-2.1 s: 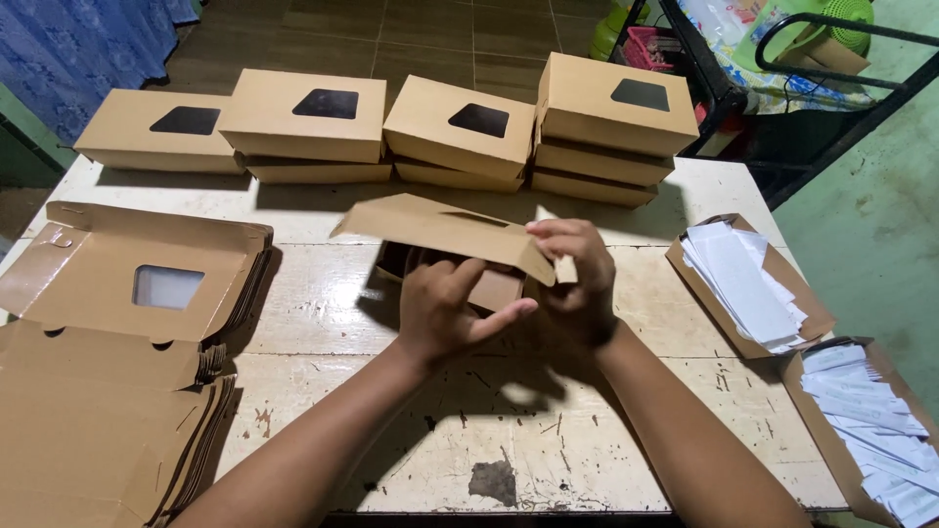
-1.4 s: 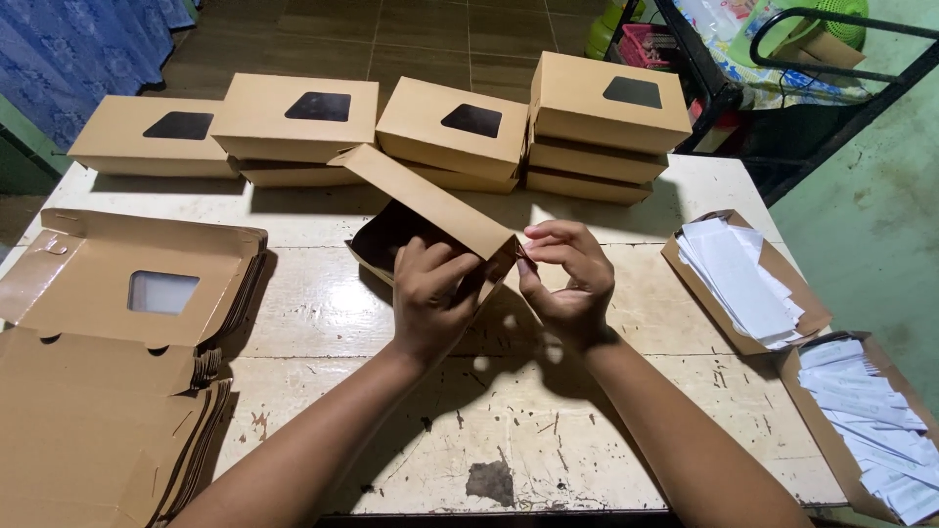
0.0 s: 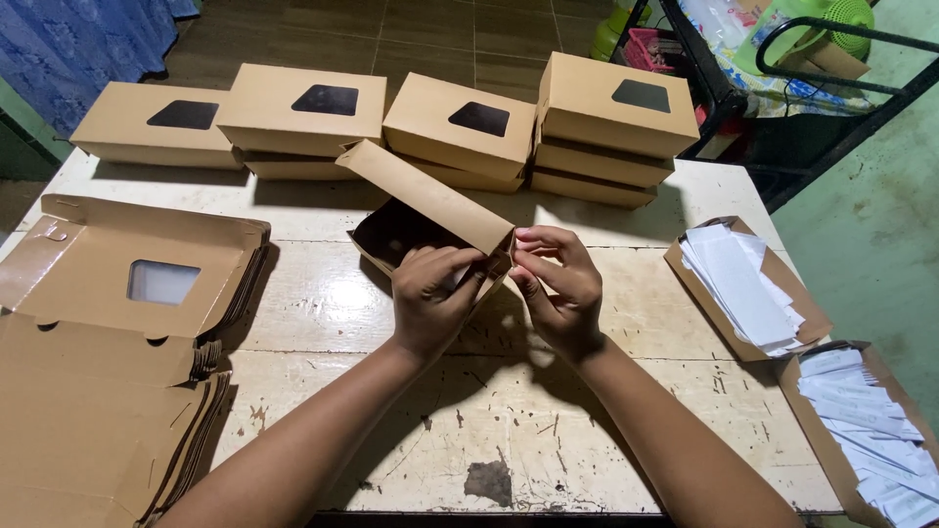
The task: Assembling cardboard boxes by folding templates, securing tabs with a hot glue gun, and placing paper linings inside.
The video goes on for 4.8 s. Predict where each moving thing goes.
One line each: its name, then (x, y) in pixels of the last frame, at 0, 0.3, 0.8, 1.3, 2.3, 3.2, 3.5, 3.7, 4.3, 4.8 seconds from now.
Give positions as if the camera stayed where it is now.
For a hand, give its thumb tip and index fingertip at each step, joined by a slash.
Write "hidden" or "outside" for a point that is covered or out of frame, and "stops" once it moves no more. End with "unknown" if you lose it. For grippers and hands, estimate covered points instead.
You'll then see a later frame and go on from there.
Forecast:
brown cardboard box with window lid: (433, 227) (435, 226) (434, 246) (516, 246) (557, 250) (557, 248) (560, 250) (563, 244) (506, 234) (506, 255)
left hand: (484, 263)/(486, 261) (485, 260)/(486, 262) (494, 292)/(509, 264) (406, 211)/(404, 185) (473, 256)/(480, 249) (483, 259)/(485, 253) (489, 266)/(497, 258) (504, 282)/(505, 255) (437, 215)/(428, 186) (452, 246)/(440, 183)
right hand: (516, 269)/(512, 254) (508, 273)/(511, 257) (504, 268)/(534, 245) (617, 218)/(636, 197) (500, 260)/(511, 270) (502, 260)/(511, 271) (503, 257)/(512, 268) (503, 268)/(518, 259) (657, 210)/(635, 211) (543, 265)/(543, 246)

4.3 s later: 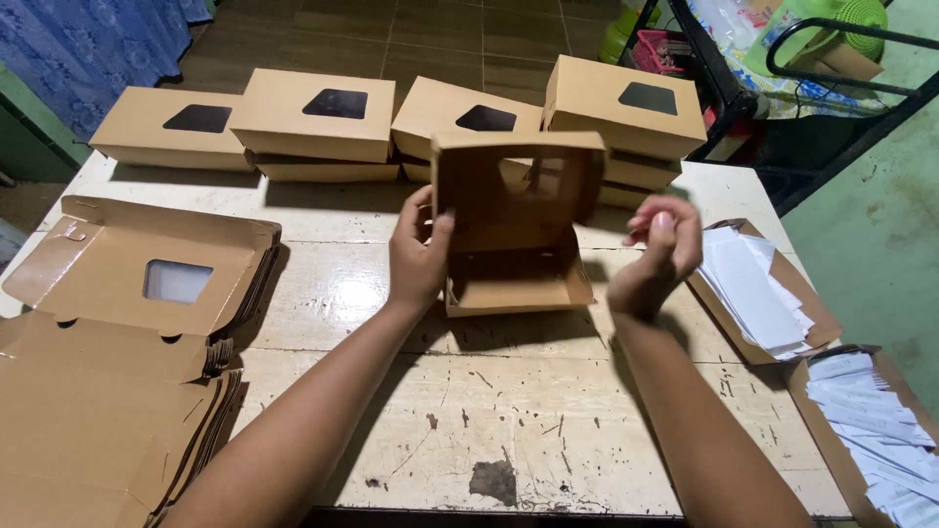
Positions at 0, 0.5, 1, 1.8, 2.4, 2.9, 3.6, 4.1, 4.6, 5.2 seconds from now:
brown cardboard box with window lid: (514, 235) (514, 255) (510, 250) (467, 254) (443, 245) (459, 251) (495, 260) (511, 254) (488, 263) (453, 242)
white paper lining sheet: (747, 287) (747, 287) (747, 287) (747, 287) (743, 282) (769, 280) (547, 263) (487, 312) (499, 305) (499, 305)
left hand: (445, 215)/(436, 187) (460, 246)/(448, 184) (451, 241)/(455, 230) (419, 239)/(415, 232) (409, 230)/(409, 213) (416, 232)/(420, 222) (436, 238)/(436, 230) (448, 237)/(449, 236) (437, 246)/(438, 230) (419, 225)/(418, 198)
right hand: (664, 211)/(643, 211) (550, 266)/(550, 247) (561, 271)/(555, 261) (831, 179)/(842, 164) (736, 286)/(765, 271) (797, 266)/(808, 270) (561, 310)/(557, 299) (482, 390)/(483, 338) (574, 318)/(574, 273) (864, 438)/(869, 414)

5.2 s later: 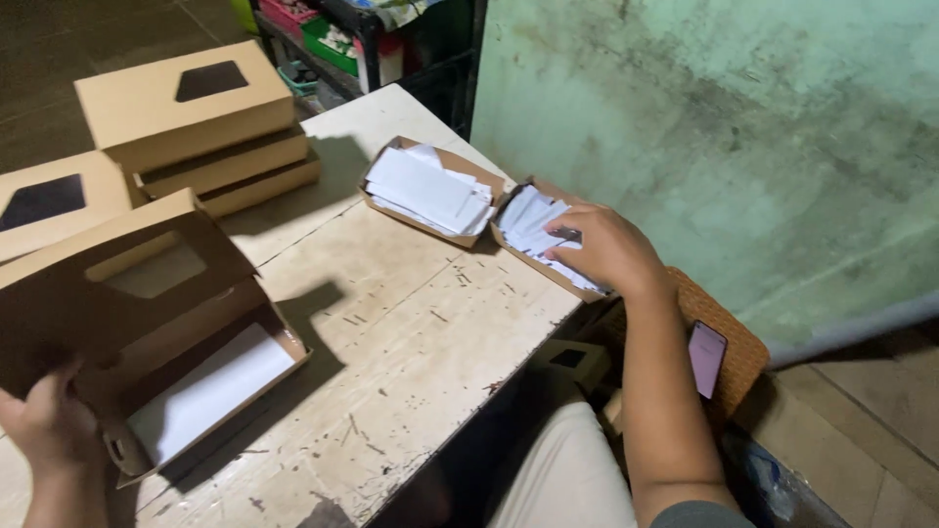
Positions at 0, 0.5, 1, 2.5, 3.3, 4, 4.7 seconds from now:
brown cardboard box with window lid: (147, 340) hidden hidden (208, 311) (222, 299) (233, 290) (244, 282)
small white paper strip: hidden (557, 234) (563, 211) (264, 305) hidden hidden hidden
right hand: (548, 253)/(545, 232) (552, 245)/(544, 231) (552, 211)/(546, 205) (331, 291)/(283, 210) (261, 340)/(198, 307) (257, 324)/(215, 285) (261, 341)/(200, 293)

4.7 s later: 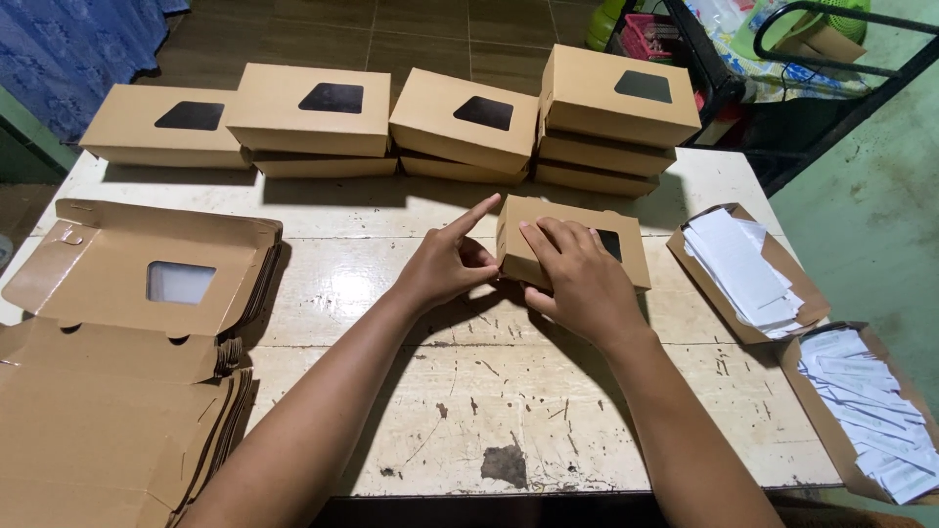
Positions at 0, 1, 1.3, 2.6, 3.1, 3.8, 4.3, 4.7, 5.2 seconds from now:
brown cardboard box with window lid: (572, 246) (535, 267) (524, 251) (519, 227) (475, 93) (477, 82) stops
left hand: (491, 275)/(500, 195) (474, 266)/(481, 178) (466, 258)/(474, 182) (448, 217)/(463, 220) (456, 227)/(475, 227) (452, 227)/(472, 227) (467, 243)/(482, 233) (461, 299)/(471, 264) (135, 381)/(149, 368)
right hand: (531, 292)/(523, 230) (602, 223)/(587, 194) (585, 220)/(581, 194) (545, 304)/(523, 176) (473, 141)/(454, 34) (461, 218)/(461, 151) (481, 252)/(478, 250) (495, 249)/(492, 255) (515, 239)/(504, 245)

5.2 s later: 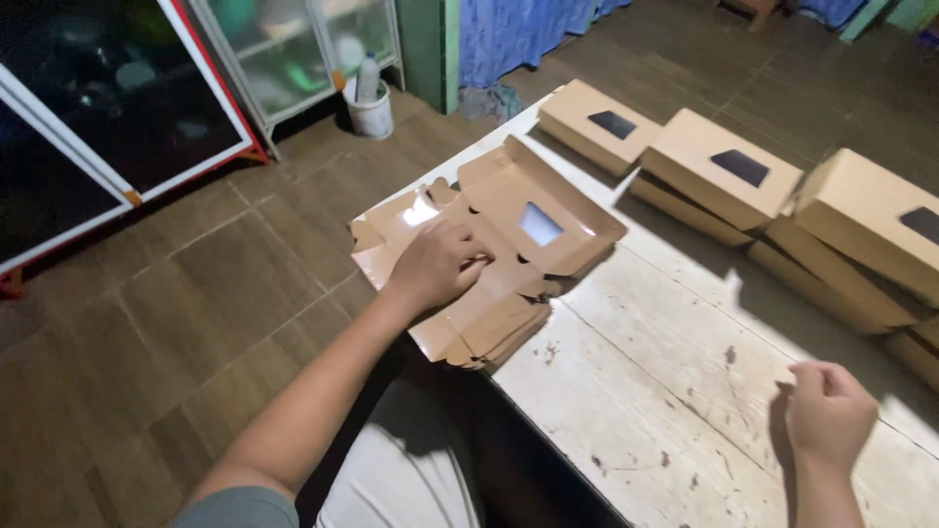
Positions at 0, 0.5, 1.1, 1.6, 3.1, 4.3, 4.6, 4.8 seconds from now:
flat brown cardboard box template: (484, 249) (484, 254) (483, 252) (477, 251) (705, 364) (709, 393) (703, 385) (701, 385)
left hand: (484, 263)/(492, 261) (412, 357)/(476, 299) (409, 340)/(463, 296) (402, 350)/(438, 320) (707, 496)/(805, 474) (822, 456)/(840, 424) (812, 433)/(837, 417) (809, 432)/(834, 418)
right hand: (804, 373)/(785, 370) (819, 379)/(800, 375) (819, 378)/(797, 375) (816, 377)/(792, 373) (866, 429)/(851, 433) (910, 452)/(908, 479) (852, 464)/(872, 490) (838, 467)/(863, 487)

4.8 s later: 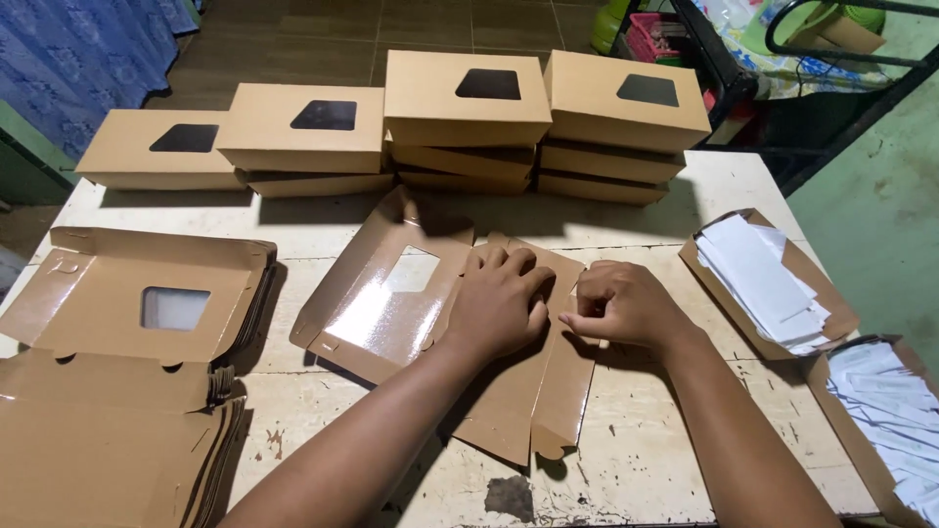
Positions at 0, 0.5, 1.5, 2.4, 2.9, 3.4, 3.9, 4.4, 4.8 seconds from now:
flat brown cardboard box template: (452, 330) (449, 328) (453, 327) (454, 329) (462, 334) (492, 342) (491, 337) (491, 327) (486, 349)
left hand: (539, 304)/(548, 277) (538, 303)/(547, 276) (519, 270)/(510, 215) (534, 252)/(502, 197) (551, 273)/(524, 205) (489, 306)/(493, 233) (485, 301)/(474, 260) (469, 261)/(467, 239) (463, 261)/(460, 249)
right hand: (566, 320)/(587, 320) (573, 313)/(581, 305) (586, 281)/(576, 259) (539, 339)/(534, 299) (569, 290)/(551, 251) (593, 304)/(571, 274) (537, 255)/(563, 278) (535, 253)/(541, 247) (512, 310)/(516, 301)

